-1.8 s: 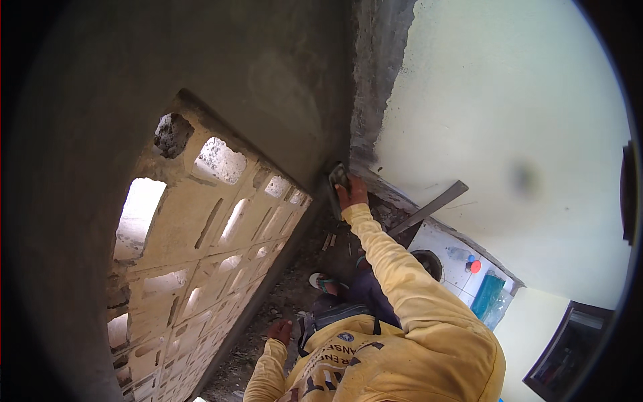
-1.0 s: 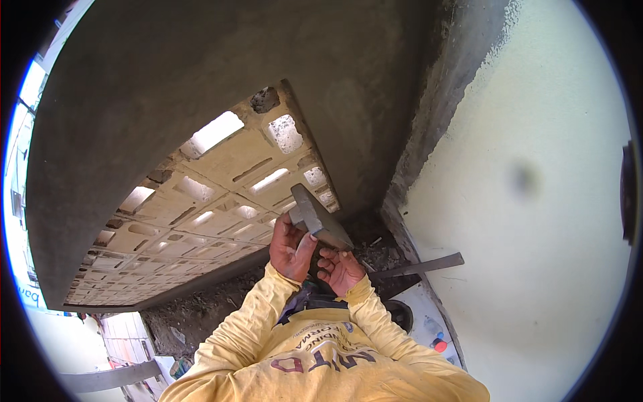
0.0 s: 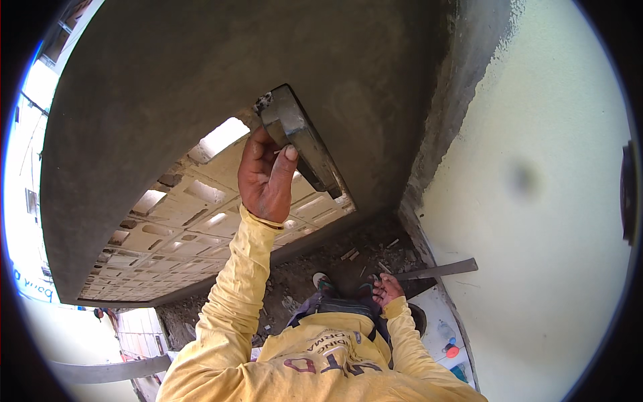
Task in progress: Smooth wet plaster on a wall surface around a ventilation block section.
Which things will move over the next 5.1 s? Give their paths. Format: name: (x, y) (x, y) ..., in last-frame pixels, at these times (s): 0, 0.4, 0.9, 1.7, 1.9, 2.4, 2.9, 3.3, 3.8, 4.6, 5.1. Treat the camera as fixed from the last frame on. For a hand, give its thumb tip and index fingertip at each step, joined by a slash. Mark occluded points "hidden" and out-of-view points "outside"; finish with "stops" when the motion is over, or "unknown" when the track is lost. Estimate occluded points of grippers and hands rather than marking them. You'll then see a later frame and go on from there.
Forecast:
dark rectangular plastering float: (300, 141) (302, 137) (302, 136) (316, 152) (316, 161) (302, 137) (326, 169) (322, 187) (311, 150) (354, 223) (357, 220)
left hand: (291, 149)/(281, 120) (295, 146)/(283, 118) (296, 145)/(280, 118) (311, 167)/(300, 143) (312, 175)/(299, 152) (298, 150)/(282, 126) (327, 185)/(315, 165) (318, 204)/(304, 181) (310, 167)/(290, 142) (352, 235)/(347, 221) (353, 230)/(349, 217)
right hand: (385, 278)/(383, 275) (385, 280)/(383, 278) (385, 278)/(383, 277) (386, 280)/(384, 279) (389, 284)/(387, 283) (384, 290)/(383, 289) (385, 297)/(384, 297) (388, 299)/(388, 299) (384, 303)/(384, 302) (387, 321)/(387, 322) (381, 328)/(381, 329)

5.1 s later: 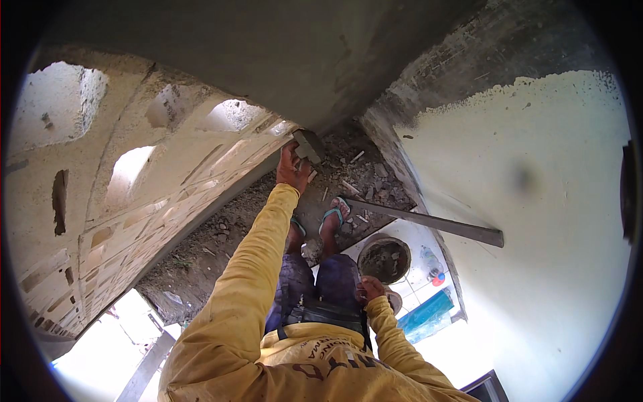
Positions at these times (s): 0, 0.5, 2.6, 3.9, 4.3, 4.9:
dark rectangular plastering float: (309, 145) (307, 141) (305, 142) (295, 138) (272, 131) hidden
left hand: (306, 161)/(297, 143) (306, 155)/(298, 139) (306, 157)/(295, 141) (294, 156)/(283, 138) (271, 160)/(246, 135) unknown
right hand: (362, 279)/(363, 278) (361, 279)/(363, 278) (367, 286)/(369, 283) (360, 272)/(361, 270) (359, 264)/(362, 261) (354, 259)/(355, 256)

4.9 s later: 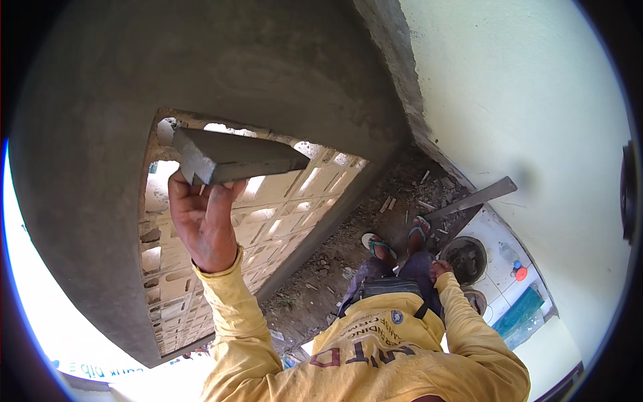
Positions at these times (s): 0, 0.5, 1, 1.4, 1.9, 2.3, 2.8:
dark rectangular plastering float: (236, 156) (261, 146) (279, 152) (362, 192) (380, 199) (365, 130) (315, 127)
left hand: (224, 178)/(207, 162) (245, 167)/(230, 150) (274, 169)/(255, 152) (361, 201)/(351, 190) (364, 220)/(366, 213) (346, 263)/(347, 259) (306, 300)/(306, 297)
right hand: (432, 262)/(433, 260) (432, 267)/(434, 263) (433, 272)/(435, 269) (432, 268)/(432, 266) (383, 204)/(390, 197) (355, 146)/(376, 131) (303, 121)/(331, 103)

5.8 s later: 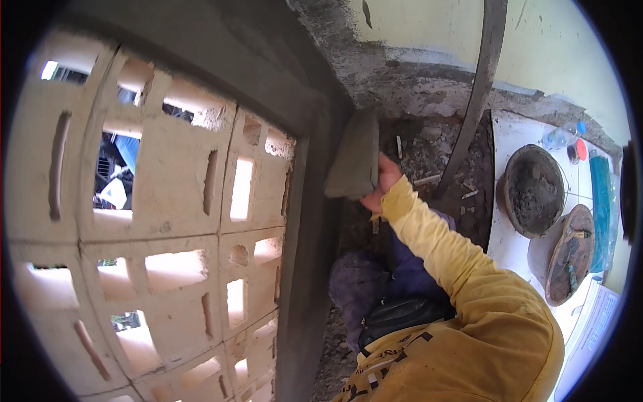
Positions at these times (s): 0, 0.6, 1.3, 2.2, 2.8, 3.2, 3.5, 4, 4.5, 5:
dark rectangular plastering float: (356, 156) (287, 168) (277, 156) (223, 130) (327, 201) (307, 196) (315, 165) (322, 164) (336, 153) (339, 172)
left hand: outside outside outside outside (336, 393)/(325, 379) (362, 378)/(350, 353) (358, 372)/(348, 351) (360, 362)/(348, 349) stops
right hand: (372, 150)/(351, 148) (309, 174)/(294, 165) (295, 162)/(285, 153) (247, 135)/(233, 129) (326, 209)/(338, 208) (304, 204)/(319, 201) (315, 163)/(324, 170) (328, 167)/(338, 166) (341, 154)/(352, 156) (343, 178)/(349, 170)

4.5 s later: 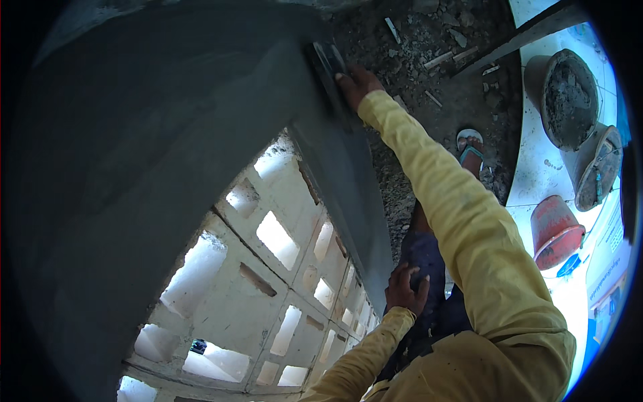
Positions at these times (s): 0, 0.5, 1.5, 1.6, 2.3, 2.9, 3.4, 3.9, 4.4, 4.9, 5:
dark rectangular plastering float: (330, 76) (343, 92) (272, 84) (314, 71) (312, 97) (290, 122) (240, 177) (266, 145) (300, 121) (330, 203) (301, 194)
right hand: (337, 78)/(348, 68) (351, 99)/(352, 83) (298, 98)/(273, 69) (327, 74)/(320, 47) (334, 105)/(327, 71) (319, 129)/(302, 103) (287, 164)/(242, 150) (305, 145)/(271, 123) (322, 132)/(311, 98) (353, 191)/(335, 185) (329, 185)/(310, 180)

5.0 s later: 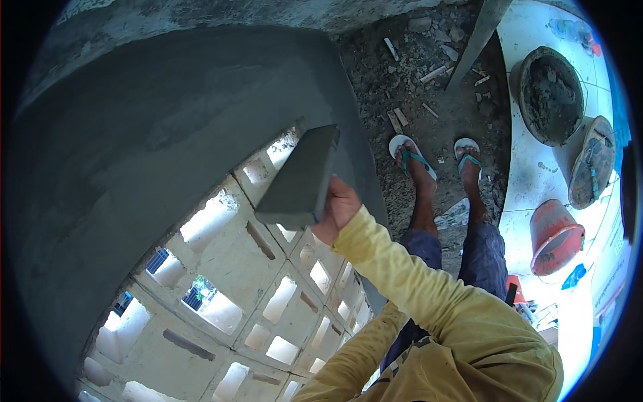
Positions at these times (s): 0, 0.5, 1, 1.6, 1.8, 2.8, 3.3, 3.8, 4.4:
dark rectangular plastering float: (300, 178) (280, 155) (275, 158) (331, 292) (463, 226) (578, 175) stops
wooden-handled paintbrush: hidden hidden hidden (592, 142) (592, 142) (595, 170) (595, 185) hidden (417, 199)
left hand: (419, 272)/(412, 263) (419, 275)/(409, 265) (421, 263)/(408, 254) (420, 261)/(409, 256) (429, 260)/(414, 247) (436, 263)/(422, 253) (443, 264)/(429, 253) (452, 269)/(438, 259) (459, 274)/(449, 268)
right hand: (324, 172)/(308, 168) (302, 149)/(290, 145) (296, 149)/(283, 146) (347, 274)/(325, 268) (480, 222)/(467, 204) (591, 121)/(585, 122) (598, 191)/(597, 189) (611, 243)/(613, 239) (455, 216)/(461, 192)

